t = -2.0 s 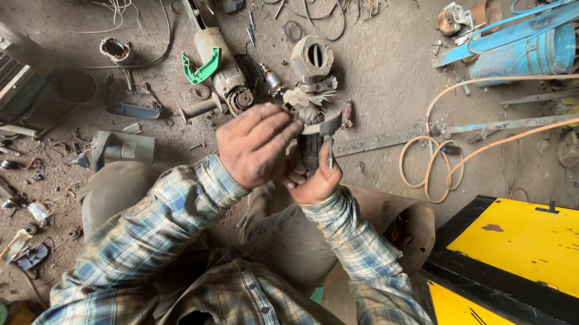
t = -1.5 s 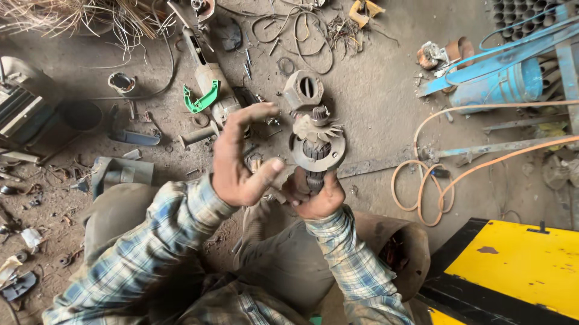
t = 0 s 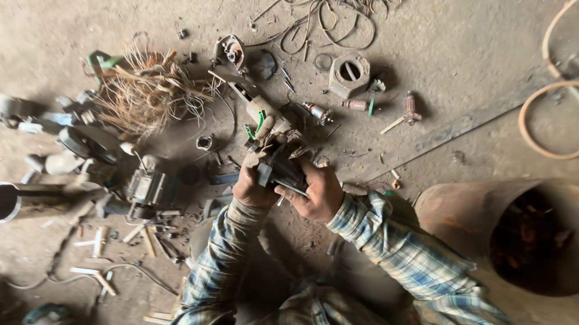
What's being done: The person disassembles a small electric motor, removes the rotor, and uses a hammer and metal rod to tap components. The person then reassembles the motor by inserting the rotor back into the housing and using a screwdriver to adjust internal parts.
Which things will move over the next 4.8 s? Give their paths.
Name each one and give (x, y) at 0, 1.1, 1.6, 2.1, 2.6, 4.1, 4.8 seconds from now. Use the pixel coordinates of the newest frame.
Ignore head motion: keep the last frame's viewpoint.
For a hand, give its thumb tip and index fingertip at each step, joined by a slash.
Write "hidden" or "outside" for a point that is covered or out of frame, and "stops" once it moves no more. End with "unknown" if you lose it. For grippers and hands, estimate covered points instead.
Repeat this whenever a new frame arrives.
motor rotor with fan: (281, 162) (270, 154) (290, 157) (296, 154) (297, 156) (319, 154) (319, 161)
round metal motor end plate: (269, 167) (267, 158) (293, 152) (304, 152) (301, 155) (325, 158) (324, 165)
long thin metal screw: (291, 187) (292, 171) (300, 164) (308, 158) (315, 153) (336, 152) (331, 160)
left hand: (248, 176)/(273, 116) (257, 145)/(268, 128) (284, 165)/(272, 123) (299, 158)/(287, 125) (304, 161)/(292, 133) (329, 171)/(319, 141) (326, 180)/(314, 143)
right hand: (277, 187)/(285, 162) (291, 171)/(294, 155) (309, 166)/(311, 165) (312, 160)/(315, 148) (310, 157)/(316, 146) (336, 143)/(337, 144) (333, 153)/(331, 156)

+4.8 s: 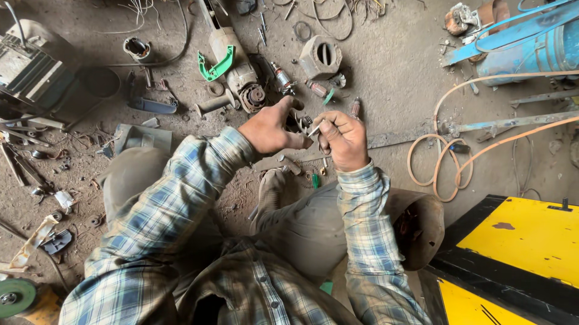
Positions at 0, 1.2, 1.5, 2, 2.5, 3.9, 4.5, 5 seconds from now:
motor rotor with fan: (299, 126) (274, 100) (281, 106) (306, 128) (309, 126) (317, 119) stops
round metal motor end plate: (303, 132) (276, 94) (284, 100) (306, 137) (310, 133) (317, 130) (330, 122) (333, 115)
left hand: (305, 146)/(295, 107) (285, 100)/(265, 50) (286, 110)/(265, 52) (302, 166)/(307, 80) (298, 158)/(323, 95) (320, 144)/(310, 102) (327, 136)/(317, 104) (320, 156)/(322, 97)
right hand: (321, 122)/(315, 125) (299, 125)/(292, 117) (287, 130)/(283, 131) (300, 140)/(296, 115) (310, 143)/(304, 117) (336, 117)/(308, 119) (338, 115)/(318, 93) (337, 111)/(311, 101)

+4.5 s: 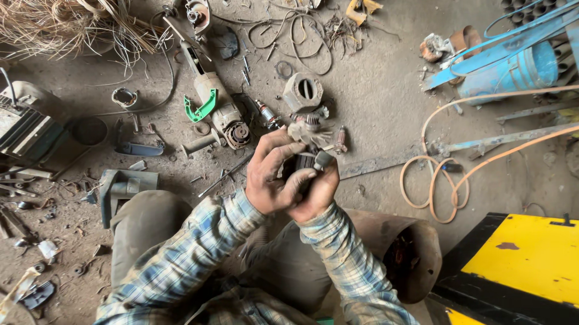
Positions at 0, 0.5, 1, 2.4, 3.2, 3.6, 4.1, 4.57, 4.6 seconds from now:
motor rotor with fan: (306, 153) (304, 153) (301, 152) (292, 162) (273, 171) (269, 180) (263, 191) (271, 156) (268, 155)
round metal motor end plate: (314, 158) (317, 151) (311, 150) (296, 176) (277, 184) (272, 190) (273, 197) (280, 173) (279, 172)
left hand: (312, 172)/(299, 144) (307, 190)/(304, 136) (309, 176)/(308, 139) (297, 193)/(299, 178) (263, 171)/(261, 151) (266, 177)/(268, 152) (261, 187)/(267, 156) (265, 169)/(269, 145) (267, 165)/(268, 144)
right hand: (322, 151)/(302, 131) (321, 146)/(295, 138) (321, 141)/(294, 144) (312, 166)/(302, 163) (304, 182)/(287, 166) (302, 178)/(276, 159) (306, 180)/(276, 158) (293, 158)/(276, 138) (292, 159)/(276, 137)

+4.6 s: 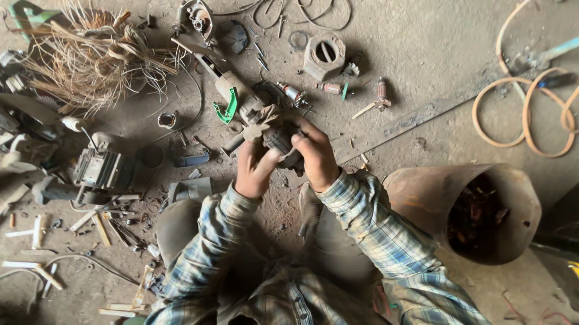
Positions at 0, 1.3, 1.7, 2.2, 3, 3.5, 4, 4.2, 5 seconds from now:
motor rotor with fan: (275, 140) (251, 115) (264, 125) (286, 131) (313, 117) (293, 130) (378, 125) (375, 110) (366, 54)
round metal motor end plate: (289, 155) hidden hidden hidden hidden hidden (319, 126) stops
left hand: (276, 150)/(275, 129) (155, 135)/(186, 105) (164, 145)/(215, 106) (194, 136)/(258, 104) (223, 130)/(269, 108) (232, 131)/(267, 112) (291, 202)/(291, 169) (215, 240)/(205, 215) (228, 252)/(206, 241)
right hand: (297, 138)/(279, 120) (283, 175)/(283, 140) (272, 175)/(276, 158) (257, 190)/(270, 170) (276, 153)/(282, 138) (276, 153)/(290, 129) (396, 129)/(395, 121) (386, 187)/(383, 187) (393, 168)/(395, 158)

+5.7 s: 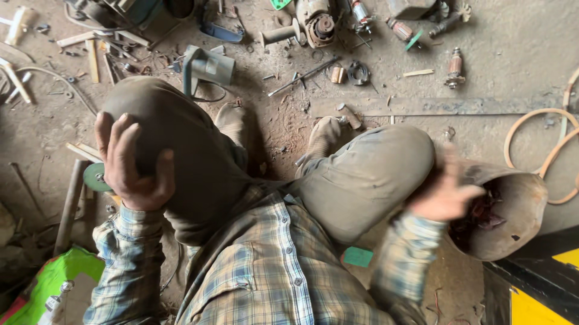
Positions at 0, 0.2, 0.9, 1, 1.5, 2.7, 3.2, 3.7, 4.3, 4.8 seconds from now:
blue-grey motor housing: (211, 68) (211, 68) (211, 68) (208, 63) (196, 44) (352, 69) (327, 32) (300, 48) (340, 67) (352, 72)
left hand: (163, 150)/(132, 125) (109, 135)/(79, 117) (194, 69)/(175, 51) (196, 62)/(184, 59) (173, 45)/(188, 50) (286, 3)/(297, 3) outside (254, 10)/outside (321, 17)/(355, 16) (338, 34)/(366, 33)
right hand: (477, 189)/(454, 149) (557, 189)/(525, 142) (295, 13)/outside (295, 13)/outside (305, 28)/(316, 3) (423, 25)/outside (383, 29)/(375, 13) (310, 89)/(368, 19) (299, 103)/(367, 40) (301, 98)/(346, 24)

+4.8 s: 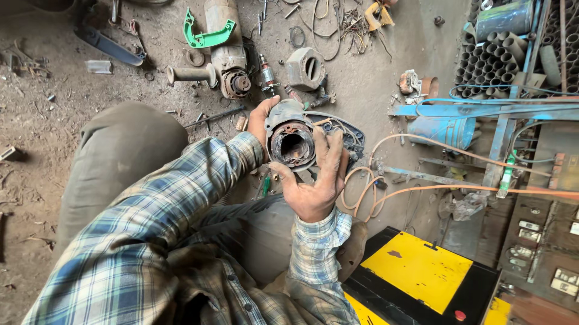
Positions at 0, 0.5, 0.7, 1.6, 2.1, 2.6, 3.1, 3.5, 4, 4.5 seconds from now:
blue-grey motor housing: (291, 135) (288, 136) (288, 136) (291, 132) (291, 115) (286, 104) (276, 90) (276, 93) (270, 85) (213, 50)
left hand: (276, 96)/(298, 103) (273, 101)/(293, 108) (271, 102)/(290, 108) (269, 96)/(291, 102) (260, 73)/(270, 80) (281, 73)/(256, 61) (280, 66)/(234, 30) (279, 66)/(234, 24) (271, 52)/(229, 17) (178, 52)/(181, 13)
right hand: (271, 162)/(339, 132) (271, 163)/(334, 126) (272, 163)/(332, 123) (282, 160)/(301, 142) (277, 156)/(303, 149) (286, 152)/(297, 138) (289, 143)/(308, 121) (285, 148)/(314, 115) (277, 146)/(313, 118) (385, 166)/(397, 159)

